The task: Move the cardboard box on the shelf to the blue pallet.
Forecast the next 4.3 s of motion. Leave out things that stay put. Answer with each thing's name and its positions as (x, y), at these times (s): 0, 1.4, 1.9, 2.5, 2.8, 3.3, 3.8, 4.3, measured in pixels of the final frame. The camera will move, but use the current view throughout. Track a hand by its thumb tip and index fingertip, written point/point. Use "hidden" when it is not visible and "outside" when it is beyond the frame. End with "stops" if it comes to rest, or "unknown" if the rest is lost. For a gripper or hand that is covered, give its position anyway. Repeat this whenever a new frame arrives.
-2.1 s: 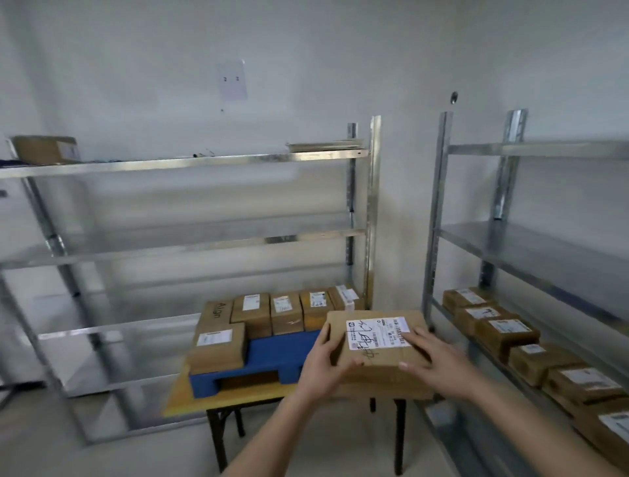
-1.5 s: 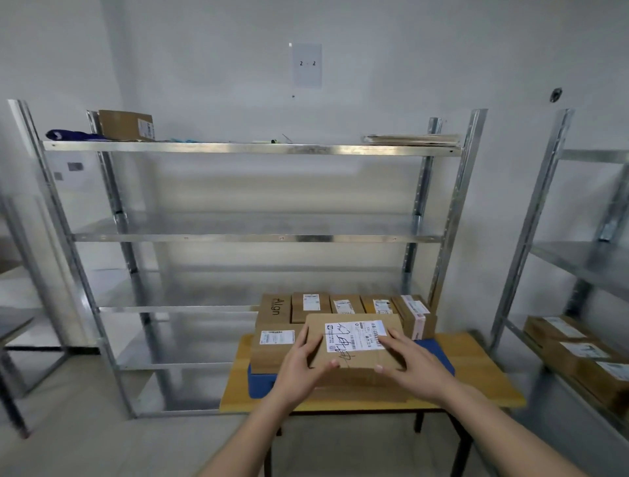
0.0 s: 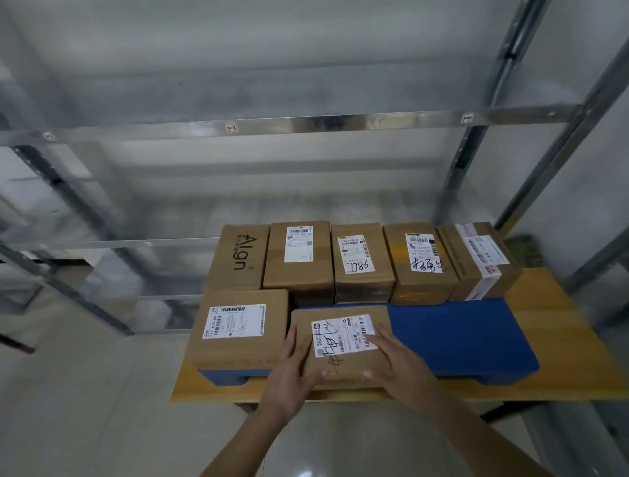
wide cardboard box with scribbled label: (341, 344) (335, 325) stops
left hand: (327, 368)/(313, 326) (308, 344)/(299, 317) (317, 328)/(306, 299) (495, 456)/(474, 352) outside unknown
right hand: (363, 370)/(366, 331) (358, 346)/(360, 310) (381, 347)/(382, 303) outside unknown

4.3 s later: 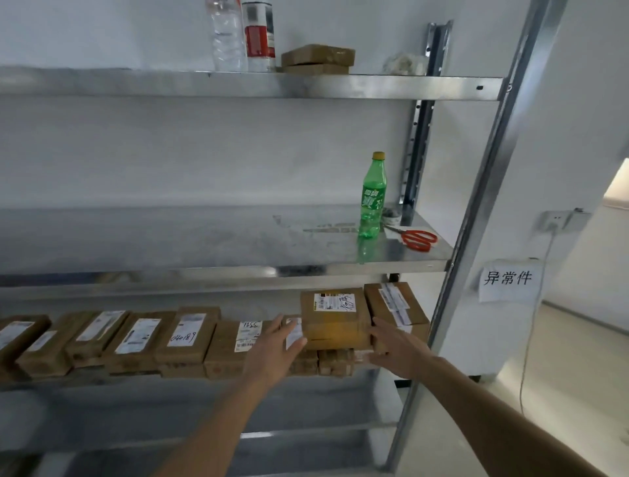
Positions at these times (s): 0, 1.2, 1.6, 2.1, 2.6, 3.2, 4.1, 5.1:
cardboard box with yellow tape: (334, 317) (328, 312) (325, 313) (298, 323) (190, 385) outside hidden outside
left hand: (304, 337)/(297, 315) (315, 314)/(308, 301) (315, 320)/(304, 300) (286, 335)/(272, 311) (176, 407)/(140, 379) outside unknown
right hand: (366, 354)/(363, 325) (340, 317)/(342, 298) (337, 325)/(341, 299) (309, 337)/(312, 308) (213, 395)/(209, 346) outside unknown

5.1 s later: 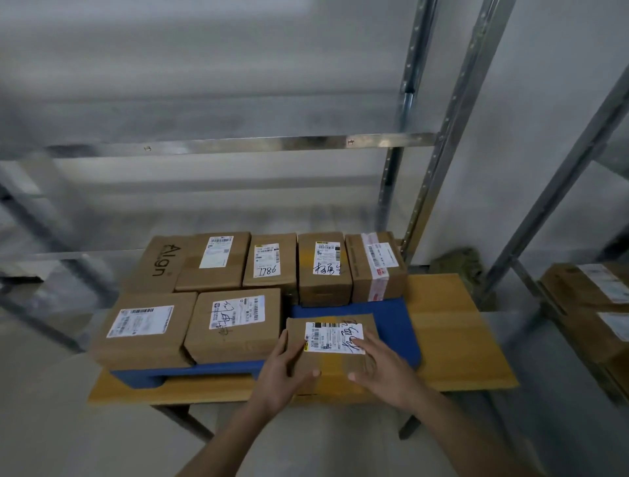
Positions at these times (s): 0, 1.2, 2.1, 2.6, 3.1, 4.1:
cardboard box with yellow tape: (332, 352) (322, 324) (321, 319) (322, 318) (324, 327) (324, 327)
left hand: (320, 370)/(304, 332) (304, 341)/(295, 309) (301, 336)/(294, 309) (303, 337)/(294, 308) (329, 327)/(323, 293) unknown
right hand: (348, 374)/(354, 333) (334, 344)/(339, 311) (333, 339)/(337, 306) (335, 340)/(342, 303) (386, 347)/(398, 304) unknown

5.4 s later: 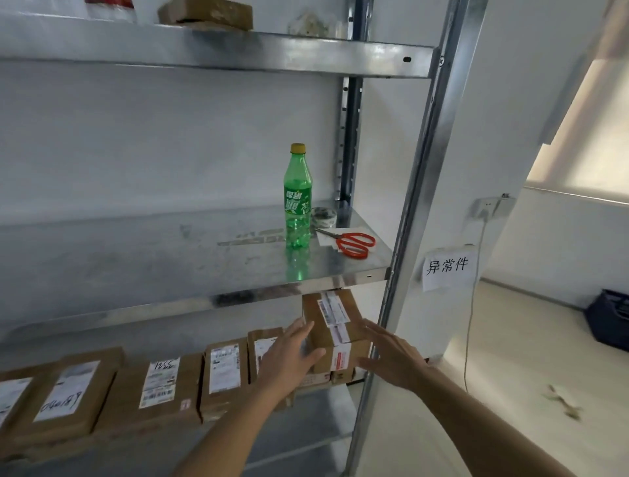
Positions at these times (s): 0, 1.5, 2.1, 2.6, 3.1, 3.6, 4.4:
cardboard box with white and red tape: (335, 328) (313, 336) (69, 451) outside hidden hidden hidden
left hand: (325, 347)/(314, 317) (321, 346)/(305, 318) outside/(13, 468) unknown
right hand: (352, 361)/(348, 324) (324, 350)/(320, 320) outside/(66, 437) unknown

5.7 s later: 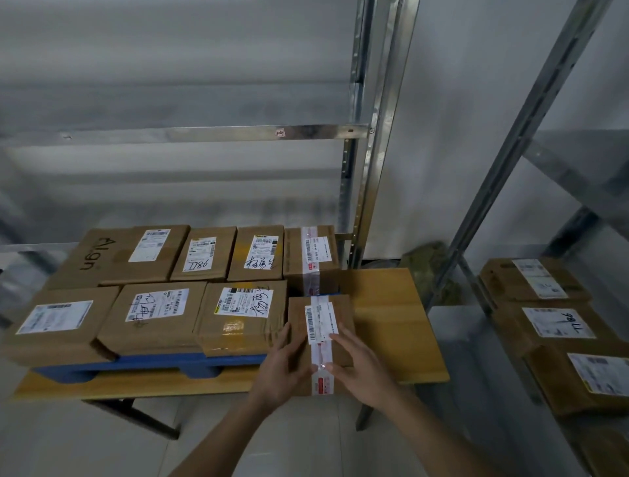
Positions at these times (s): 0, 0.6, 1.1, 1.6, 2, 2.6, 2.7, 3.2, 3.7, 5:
cardboard box with white and red tape: (321, 337) (318, 320) (315, 313) stops
left hand: (317, 363)/(309, 326) (314, 352)/(308, 313) (311, 341)/(304, 305) (310, 338)/(303, 304) (308, 338)/(302, 304) (297, 338)/(297, 307) (297, 338)/(296, 307) (306, 324)/(300, 295) (367, 292)/(360, 247) (539, 276)/(541, 251)
right hand: (326, 365)/(328, 329) (325, 350)/(325, 316) (322, 341)/(322, 307) (321, 338)/(321, 305) (322, 337)/(322, 302) (333, 338)/(324, 306) (333, 337)/(324, 307) (344, 335)/(342, 303) (437, 314)/(446, 270) (581, 295)/(606, 295)

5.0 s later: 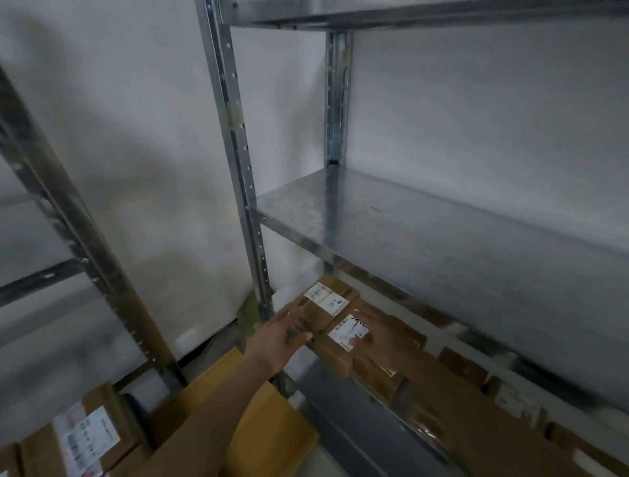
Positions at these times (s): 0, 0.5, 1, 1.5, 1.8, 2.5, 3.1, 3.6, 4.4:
small cardboard box with split label: (322, 303) (322, 303) (322, 303) (323, 302) (319, 297) (316, 292) (309, 289) (276, 309) hidden
left hand: (311, 332)/(304, 305) (297, 319)/(296, 298) (307, 310)/(307, 289) (305, 313)/(306, 298) (301, 310)/(301, 297) (302, 305)/(304, 287) (298, 307)/(296, 284) (270, 345)/(259, 307) unknown
right hand: (341, 332)/(357, 310) (323, 331)/(329, 314) (321, 321)/(325, 303) (317, 321)/(323, 303) (309, 319)/(317, 301) (310, 311)/(316, 291) (306, 310)/(310, 289) (281, 344)/(281, 308) unknown

